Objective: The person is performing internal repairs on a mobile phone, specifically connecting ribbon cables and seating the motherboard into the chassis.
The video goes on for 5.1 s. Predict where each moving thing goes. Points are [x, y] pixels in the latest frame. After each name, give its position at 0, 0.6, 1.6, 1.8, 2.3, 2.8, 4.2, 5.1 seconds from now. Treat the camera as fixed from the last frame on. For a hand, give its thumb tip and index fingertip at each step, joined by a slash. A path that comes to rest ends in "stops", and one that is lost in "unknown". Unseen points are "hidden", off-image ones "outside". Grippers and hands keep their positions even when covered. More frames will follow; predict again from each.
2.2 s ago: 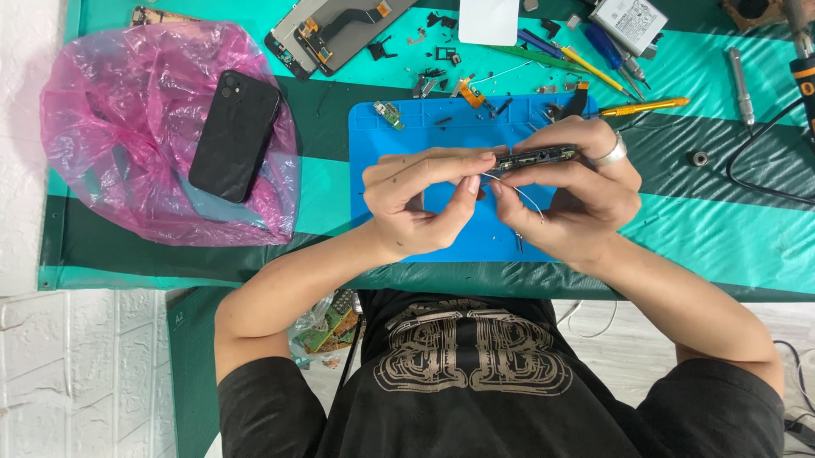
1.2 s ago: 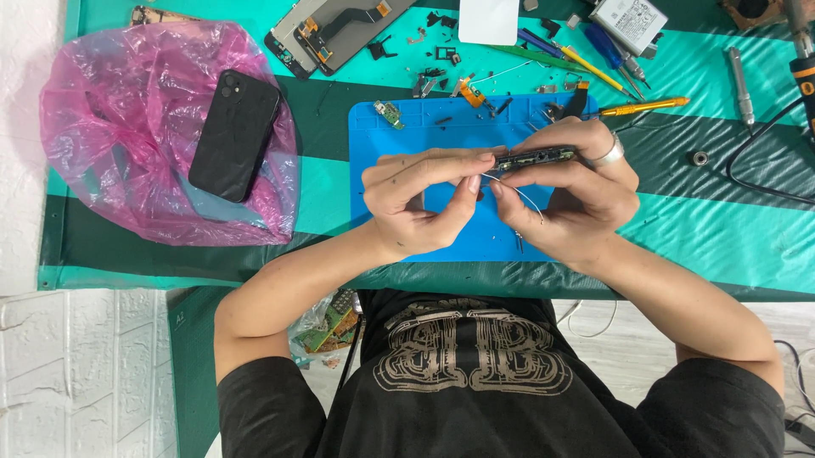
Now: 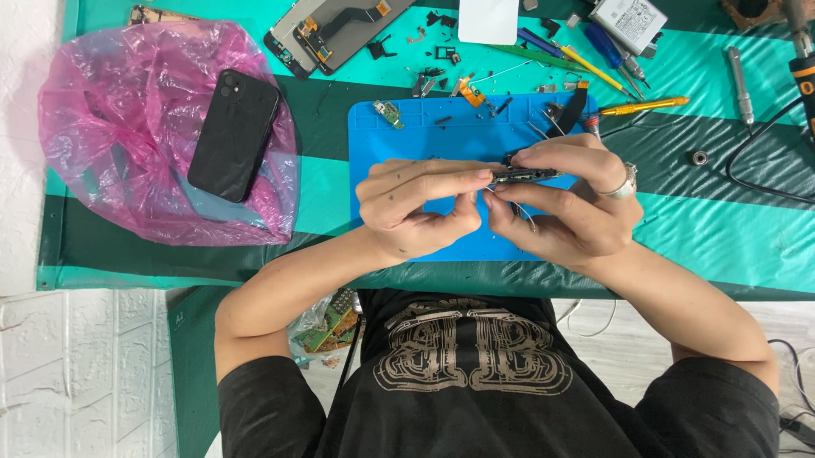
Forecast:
opened phone chassis with circuit board: [516, 174] [516, 178] [516, 176] [517, 176] [515, 175] [512, 175] [513, 173] [502, 159]
thin white antenna cable: [516, 205] [517, 209] [515, 208] [515, 208] [514, 207] [514, 207] hidden [490, 171]
left hand: [477, 175]/[484, 179] [481, 186]/[492, 183] [482, 182]/[491, 181] [482, 182]/[489, 181] [480, 179]/[488, 180] [481, 177]/[489, 180] [479, 175]/[490, 178] [474, 166]/[479, 156]

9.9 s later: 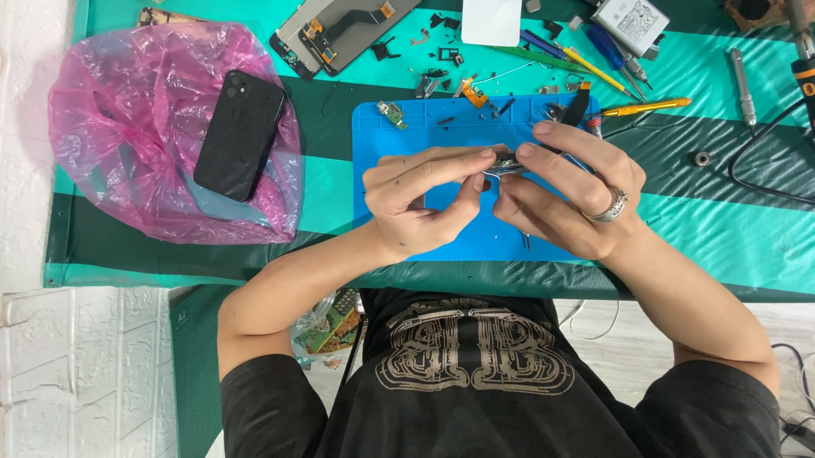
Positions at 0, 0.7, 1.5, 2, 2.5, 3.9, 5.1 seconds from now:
opened phone chassis with circuit board: [506, 160] [506, 165] [511, 162] [508, 164] [510, 163] [473, 160] [474, 166]
thin white antenna cable: [495, 174] [493, 177] [496, 173] [494, 179] [496, 175] [481, 147] [482, 151]
left hand: [482, 169]/[489, 159] [477, 167]/[486, 166] [482, 165]/[488, 162] [478, 167]/[489, 168] [479, 165]/[489, 162] [452, 128]/[456, 114] [462, 134]/[460, 117]
right hand: [501, 183]/[509, 177] [498, 188]/[508, 180] [503, 183]/[509, 177] [499, 194]/[509, 185] [504, 185]/[511, 177] [500, 158]/[503, 153] [500, 165]/[503, 163]

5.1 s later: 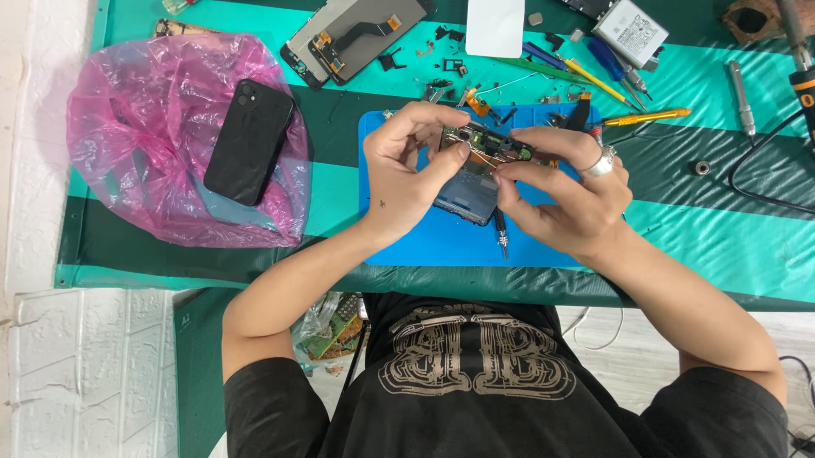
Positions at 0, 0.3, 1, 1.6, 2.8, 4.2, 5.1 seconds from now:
left hand: [465, 141]/[462, 124] [463, 142]/[458, 128] [466, 145]/[462, 125] [466, 147]/[462, 125] [460, 149]/[459, 137] stops
right hand: [501, 172]/[505, 169] [499, 179]/[500, 174] [500, 173]/[501, 173] [496, 179]/[500, 174] [501, 183]/[499, 180] [500, 182]/[496, 177] [518, 172]/[516, 171]

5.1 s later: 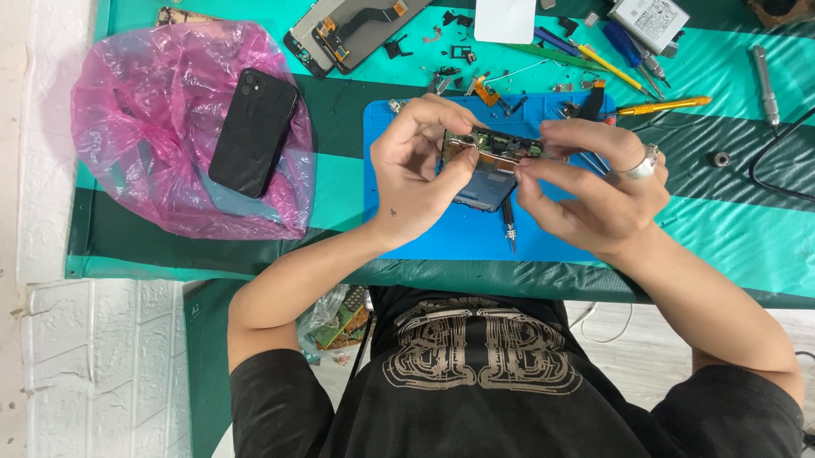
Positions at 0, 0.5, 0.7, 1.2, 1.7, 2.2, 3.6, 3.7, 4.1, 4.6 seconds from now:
opened phone chassis with circuit board: [486, 164] [487, 163] [485, 162] [478, 164] [475, 166] [470, 172] [466, 176] [466, 176] [466, 179] [467, 187]
thin white antenna cable: [497, 156] [501, 152] [500, 150] [491, 156] [492, 161] [490, 168] [488, 171] [488, 172] [487, 175] [490, 181]
left hand: [474, 145]/[464, 134] [479, 151]/[465, 142] [494, 155]/[471, 133] [503, 160]/[494, 142] [504, 165]/[493, 128] [505, 166]/[502, 156] [503, 167]/[502, 156] [505, 167]/[503, 156] [507, 170]/[503, 161] [507, 176]/[504, 169]
right hand: [527, 165]/[526, 164] [521, 154]/[534, 153] [518, 149]/[532, 146] [512, 161]/[524, 154] [511, 165]/[526, 156] [511, 175]/[524, 153] [508, 169]/[514, 152] [507, 170]/[514, 152] [505, 170]/[514, 155] [508, 174]/[517, 164]

